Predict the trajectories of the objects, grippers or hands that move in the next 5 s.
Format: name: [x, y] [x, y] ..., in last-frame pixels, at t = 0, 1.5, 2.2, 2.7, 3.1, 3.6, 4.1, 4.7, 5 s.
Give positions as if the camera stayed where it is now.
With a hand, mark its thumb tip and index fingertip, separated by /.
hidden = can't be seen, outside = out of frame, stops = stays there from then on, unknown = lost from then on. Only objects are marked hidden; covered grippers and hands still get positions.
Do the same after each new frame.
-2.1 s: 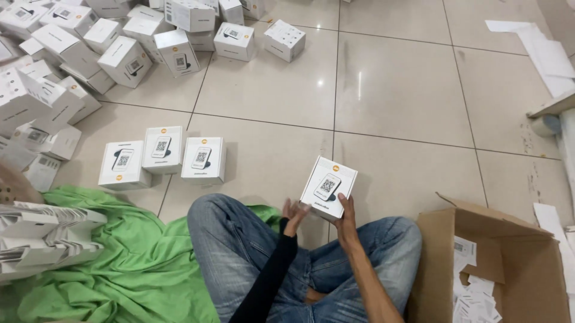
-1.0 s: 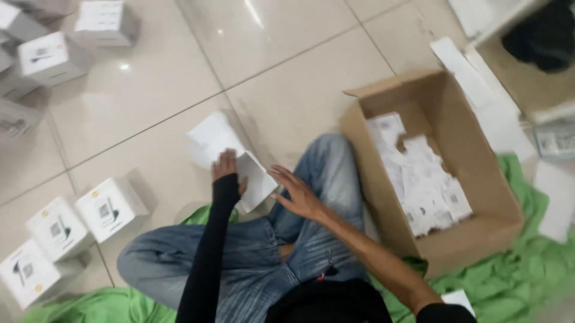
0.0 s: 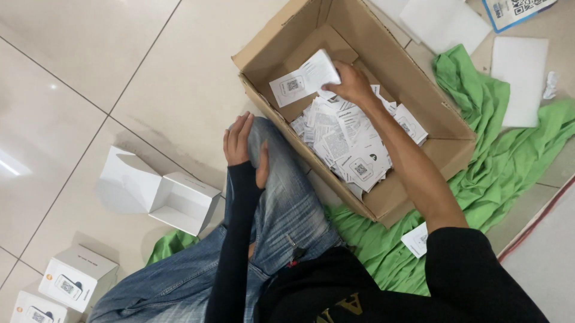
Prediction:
bunch of white QR leaflets: [318, 72] [301, 108] [297, 106] [299, 107] [296, 103] [298, 103] [300, 104] [338, 130] [340, 125]
bunch of white QR leaflets: hidden [353, 93] [322, 60] stops
left hand: [263, 144]/[249, 114] [293, 103]/[288, 93] [293, 98]/[289, 89] [293, 99]/[291, 90] [291, 96]/[288, 86] [292, 96]/[288, 85] [293, 97]/[290, 86] [333, 115]/[336, 113] [330, 114]/[334, 109]
right hand: [323, 90]/[327, 69] [364, 92]/[371, 78] [328, 132]/[323, 105] [332, 127]/[329, 115] [335, 135]/[332, 116] [337, 136]/[335, 122] [342, 131]/[337, 120] [362, 121]/[364, 117] [358, 128]/[357, 123]

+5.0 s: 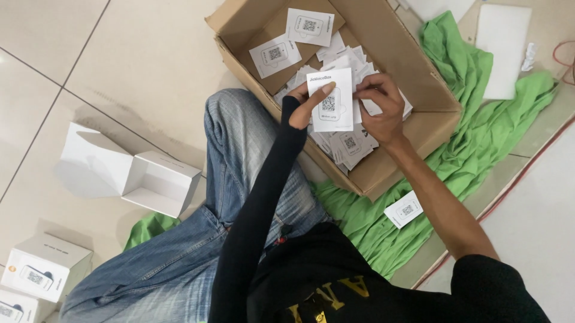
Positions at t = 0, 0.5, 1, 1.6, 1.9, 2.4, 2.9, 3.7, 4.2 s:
white product box with QR device picture: [149, 179] [149, 179] [149, 179] [149, 179] [149, 179] [149, 179] [149, 179] [149, 179] [179, 184]
bunch of white QR leaflets: [330, 100] [239, 107] [257, 138] [209, 170] [201, 154] [201, 154] [201, 154] [201, 154] hidden
folded white cardboard insert with slot: hidden hidden hidden hidden hidden hidden outside [204, 190] [204, 174]
left hand: [324, 89]/[326, 83] [233, 106]/[227, 97] [224, 145]/[228, 134] [195, 178]/[197, 172] [144, 269]/[105, 270] outside outside [158, 220]/[145, 211] [161, 187]/[153, 182]
right hand: [353, 103]/[353, 97] [302, 114]/[292, 104] [249, 142]/[240, 118] [194, 201]/[176, 188] [159, 228]/[137, 215] outside outside [172, 207]/[152, 194] [170, 176]/[161, 178]

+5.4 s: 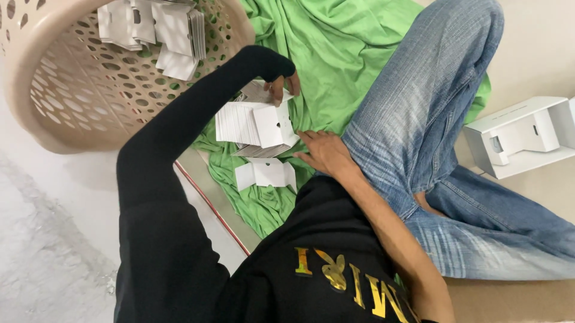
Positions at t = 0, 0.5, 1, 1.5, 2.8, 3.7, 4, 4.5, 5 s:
white product box with QR device picture: [521, 136] [521, 136] [521, 136] [521, 136] [530, 166] [515, 157] [561, 171] [553, 175] [535, 169]
white cardboard insert with flaps and notches: [273, 124] [301, 110] [547, 177] [548, 164] [550, 171] [527, 167] [530, 166] hidden hidden
left hand: [275, 105]/[295, 97] [315, 97]/[355, 64] [521, 155]/outside [516, 151]/outside [518, 162]/[574, 136] outside [557, 159]/outside [513, 170]/outside [497, 165]/[529, 135]
right hand: [297, 155]/[300, 131] [319, 151]/[331, 109] [536, 215]/outside [541, 196]/outside [552, 200]/outside outside outside [538, 197]/outside [521, 199]/[568, 196]

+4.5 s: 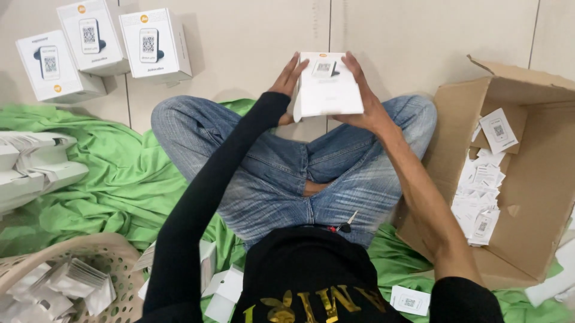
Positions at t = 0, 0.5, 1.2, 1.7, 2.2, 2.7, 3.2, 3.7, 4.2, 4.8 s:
white product box with QR device picture: [327, 87] [325, 90] [326, 93] [326, 97] [324, 97] [326, 97] [331, 75] outside hidden hidden
white product box with QR device picture: [155, 46] [155, 46] [155, 46] [155, 46] [155, 46] [155, 46] [155, 46] [155, 46] [163, 35] [327, 88]
left hand: [309, 111]/[302, 53] [306, 114]/[294, 82] [305, 124]/[297, 98] [306, 124]/[296, 90] [306, 127]/[291, 93] [304, 125]/[294, 93] [305, 102]/[301, 99] [300, 93]/[280, 43] [194, 50]/[141, 4] [286, 102]/[301, 99]
right hand: [335, 109]/[345, 62] [337, 116]/[351, 84] [334, 128]/[342, 92] [330, 140]/[339, 90] [328, 142]/[338, 93] [336, 135]/[340, 92] [342, 109]/[343, 84] [307, 93]/[314, 49] [284, 135]/[276, 99] [345, 94]/[367, 74]

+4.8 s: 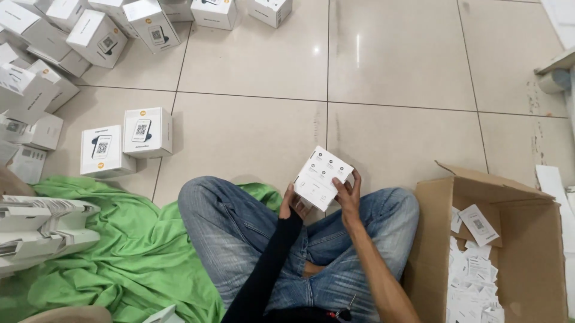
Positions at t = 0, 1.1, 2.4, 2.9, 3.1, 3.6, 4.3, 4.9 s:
white product box with QR device picture: [322, 179] [310, 182] [308, 182] [304, 199] [298, 207] [304, 181] [315, 180] [325, 193]
left hand: [289, 188]/[301, 188] [324, 219]/[324, 174] [300, 191]/[312, 162] [300, 191]/[303, 172] [292, 185]/[295, 179] [277, 172]/[283, 160] [286, 176]/[285, 165] [321, 204]/[327, 162]
right hand: [336, 181]/[352, 168] [331, 200]/[328, 176] [320, 205]/[327, 181] [317, 206]/[321, 188] [315, 209]/[317, 194] [327, 199]/[341, 178] [323, 198]/[351, 172] [331, 216]/[339, 188]

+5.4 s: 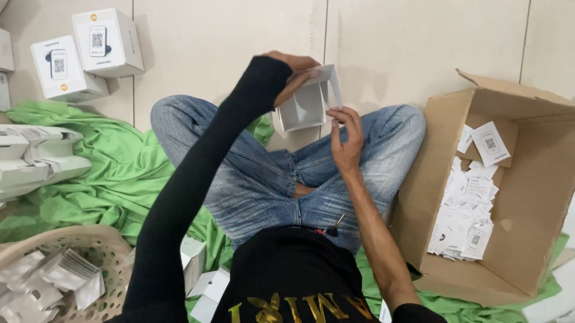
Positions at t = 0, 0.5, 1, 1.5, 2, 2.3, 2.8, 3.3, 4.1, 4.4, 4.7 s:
bunch of white QR leaflets: [491, 144] [491, 144] [489, 144] [458, 159] [449, 201] [479, 211] [378, 154] [380, 161] [376, 155] [381, 151] [336, 140]
left hand: [313, 75]/[314, 67] [323, 110]/[341, 91] [414, 153]/[439, 139] [451, 162]/[457, 153] [455, 197]/[460, 190] [476, 208]/[479, 202] [379, 154]/[382, 144] [378, 157]/[381, 154] [371, 153]/[375, 144] [369, 150]/[374, 138] [329, 140]/[327, 121]
right hand: [336, 121]/[334, 109] [390, 150]/[390, 137] [496, 161]/[500, 147] [454, 239]/[476, 216] [464, 229]/[477, 230] [532, 223]/[535, 210] [489, 211]/[494, 204] [488, 241]/[483, 235] [444, 165]/[454, 159] [428, 173]/[437, 168] [347, 147]/[365, 121]

